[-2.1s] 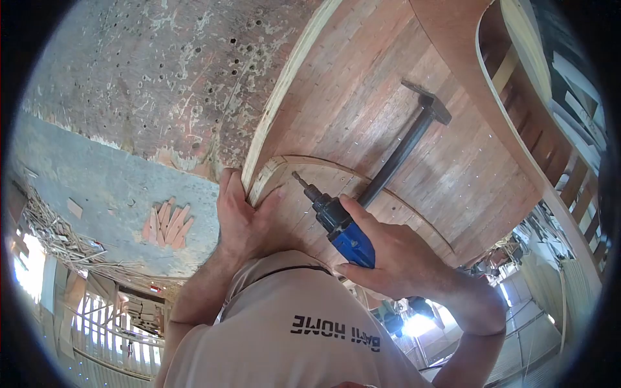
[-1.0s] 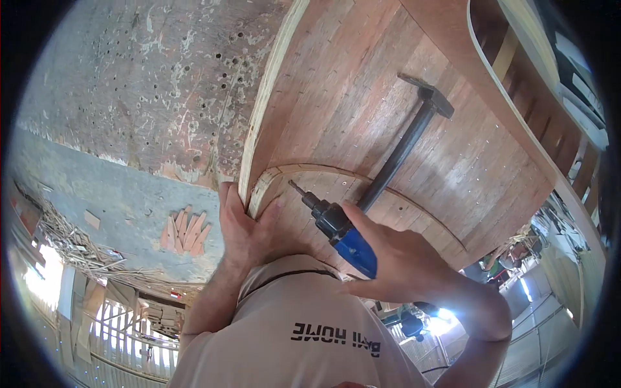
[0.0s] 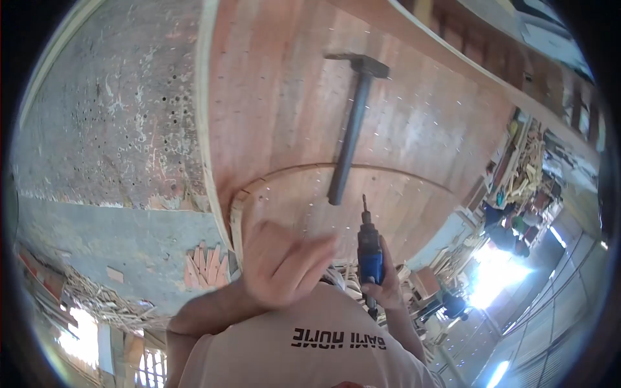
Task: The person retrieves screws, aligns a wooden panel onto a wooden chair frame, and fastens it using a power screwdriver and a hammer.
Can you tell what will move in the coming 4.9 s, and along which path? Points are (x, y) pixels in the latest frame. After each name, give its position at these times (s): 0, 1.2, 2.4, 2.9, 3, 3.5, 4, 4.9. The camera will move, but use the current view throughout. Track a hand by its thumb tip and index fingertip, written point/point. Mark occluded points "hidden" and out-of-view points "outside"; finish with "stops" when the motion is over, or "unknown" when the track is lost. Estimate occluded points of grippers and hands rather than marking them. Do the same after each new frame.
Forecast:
blue pneumatic screwdriver: (370, 258) (406, 330) (420, 286) (420, 280) (422, 280) (431, 256) (425, 246) (433, 244)
metal screwdriver bit: (365, 203) (422, 309) (427, 242) (426, 235) (427, 235) hidden hidden (425, 197)
metal screw: hidden hidden (427, 234) (426, 228) (426, 229) (420, 210) (414, 193) (412, 193)
left hand: (317, 257)/(320, 234) (428, 296)/(430, 281) (432, 221)/(437, 220) (436, 213)/(438, 215) (437, 215)/(439, 218) (424, 196)/(427, 204) (413, 190)/(416, 204) (412, 194)/(418, 201)
right hand: (361, 288)/(382, 238) (401, 347)/(413, 312) (417, 308)/(425, 272) (411, 300)/(430, 265) (414, 298)/(430, 264) (445, 259)/(426, 248) (440, 242)/(418, 240) (447, 242)/(426, 237)

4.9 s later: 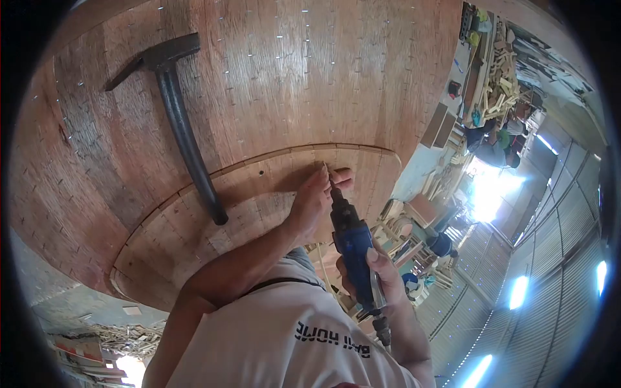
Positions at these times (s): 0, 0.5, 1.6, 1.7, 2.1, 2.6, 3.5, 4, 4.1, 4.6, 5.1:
blue pneumatic screwdriver: (355, 252) (357, 242) (367, 219) (367, 220) (366, 217) (365, 215) (359, 215) stops
metal screwdriver bit: (333, 184) (331, 175) (330, 161) (330, 161) (329, 160) (330, 160) (327, 162) stops
metal screw: (327, 171) (328, 167) (324, 151) (324, 151) (323, 150) (324, 151) (321, 153) stops
left hand: (325, 173)/(340, 178) (324, 164)/(339, 172) (355, 174)/(363, 177) (354, 173)/(362, 177) (352, 172)/(362, 175) (347, 172)/(367, 173) (346, 178)/(361, 170) stops
right hand: (373, 252)/(350, 236) (377, 233)/(353, 225) (377, 209)/(358, 209) (375, 211)/(356, 213) (376, 211)/(355, 207) (368, 227)/(356, 199) (351, 228)/(353, 197) (352, 229)/(349, 196) (354, 230)/(349, 197) (353, 228)/(349, 196) (347, 236)/(348, 198)

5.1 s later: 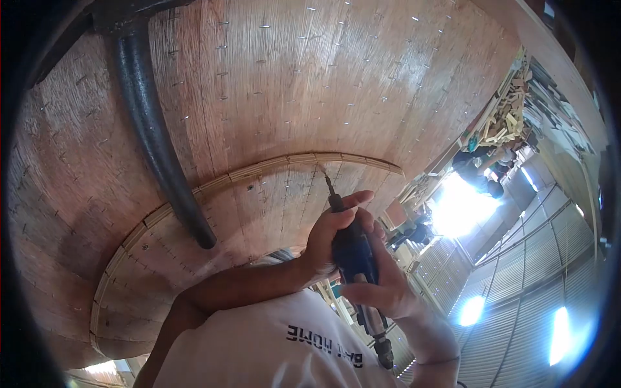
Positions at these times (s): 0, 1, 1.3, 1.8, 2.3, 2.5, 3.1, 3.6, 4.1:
left hand: (348, 212)/(368, 195) (348, 210)/(369, 195) (349, 208)/(370, 193) (345, 209)/(375, 201) (339, 208)/(372, 199) (337, 208)/(373, 197) (341, 207)/(376, 199) (340, 205)/(376, 200) (341, 201)/(374, 199)
right hand: (344, 287)/(348, 234) (347, 284)/(351, 228) (350, 283)/(351, 229) (337, 296)/(362, 217) (331, 291)/(358, 216) (330, 290)/(357, 215) (339, 283)/(361, 213) (338, 279)/(361, 209) (340, 278)/(354, 210)

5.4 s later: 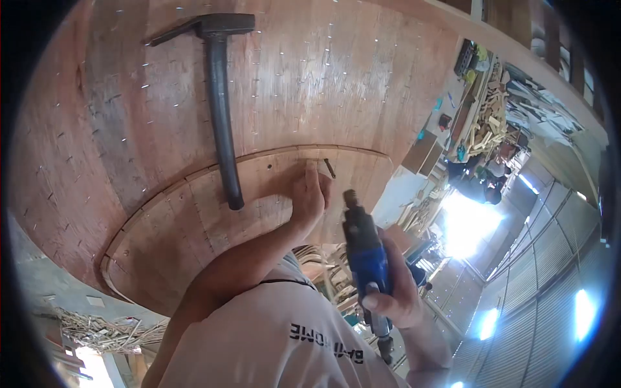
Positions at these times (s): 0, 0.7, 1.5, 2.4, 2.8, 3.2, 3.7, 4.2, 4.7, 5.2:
blue pneumatic screwdriver: (368, 264) (373, 275) (379, 291) (376, 270) (386, 226) (395, 161) stops
metal screwdriver bit: (330, 168) (360, 187) (389, 254) (402, 210) (406, 197) (405, 134) (404, 124) stops
left hand: (310, 165)/(328, 187) (360, 181)/(358, 193) (399, 263)/(394, 263) (402, 264)/(399, 262) (339, 249)/(333, 235) (225, 246)/(212, 234) (238, 189)/(224, 174) (329, 196)/(334, 182) (361, 182)/(365, 166) (358, 180)/(364, 163)
right hand: (368, 300)/(374, 229) (381, 298)/(371, 251) (378, 317)/(392, 277) (372, 293)/(393, 260) (382, 246)/(401, 217) (386, 186)/(406, 167) (394, 195)/(389, 187) (368, 178)/(383, 166) (364, 175)/(382, 165) (362, 172)/(381, 163)

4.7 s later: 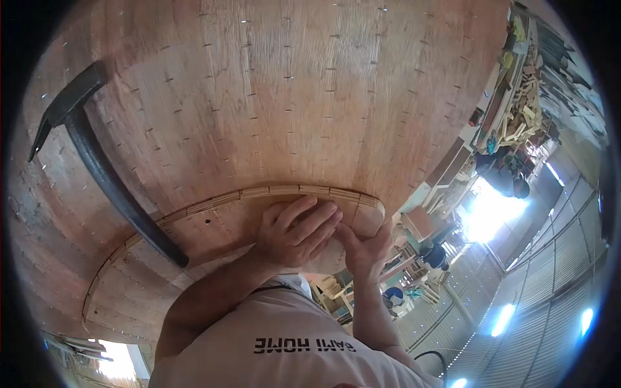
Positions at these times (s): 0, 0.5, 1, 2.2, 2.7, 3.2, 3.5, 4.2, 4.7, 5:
left hand: (331, 234)/(335, 216) (317, 241)/(322, 224) (246, 262)/(243, 257) (416, 359)/(418, 360) (467, 289)/(471, 287) (457, 201)/(456, 194) (442, 176)/(437, 172) (468, 175)/(466, 172) (459, 180)/(458, 179) (467, 177)/(466, 176)
right hand: (335, 224)/(368, 204) (336, 215)/(371, 196) (336, 226)/(345, 214) (364, 271)/(360, 265) (396, 239)/(391, 238) (422, 217)/(418, 216) (456, 210)/(453, 208) (423, 212)/(422, 212) (460, 208)/(458, 207) (462, 202)/(460, 201)

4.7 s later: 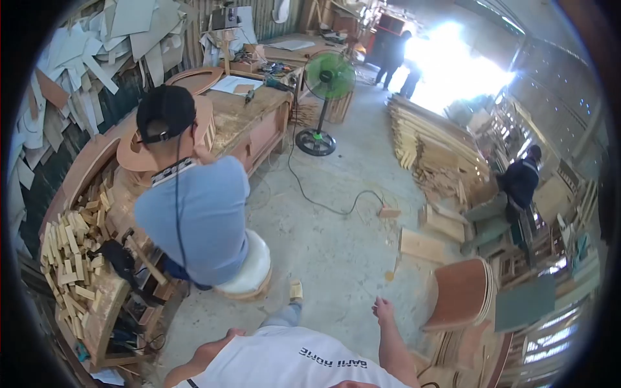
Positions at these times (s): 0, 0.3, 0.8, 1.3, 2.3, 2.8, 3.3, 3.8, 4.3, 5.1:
left hand: (246, 333)/(244, 336) (279, 275)/(277, 280) (303, 177)/(301, 182) (267, 155)/(267, 156) (236, 110)/(240, 111) (257, 119)/(262, 120) unknown
right hand: (378, 297)/(376, 301) (378, 264)/(377, 269) (372, 213)/(372, 213) (314, 113)/(315, 117) (258, 41)/(258, 42) (257, 50)/(259, 50) unknown

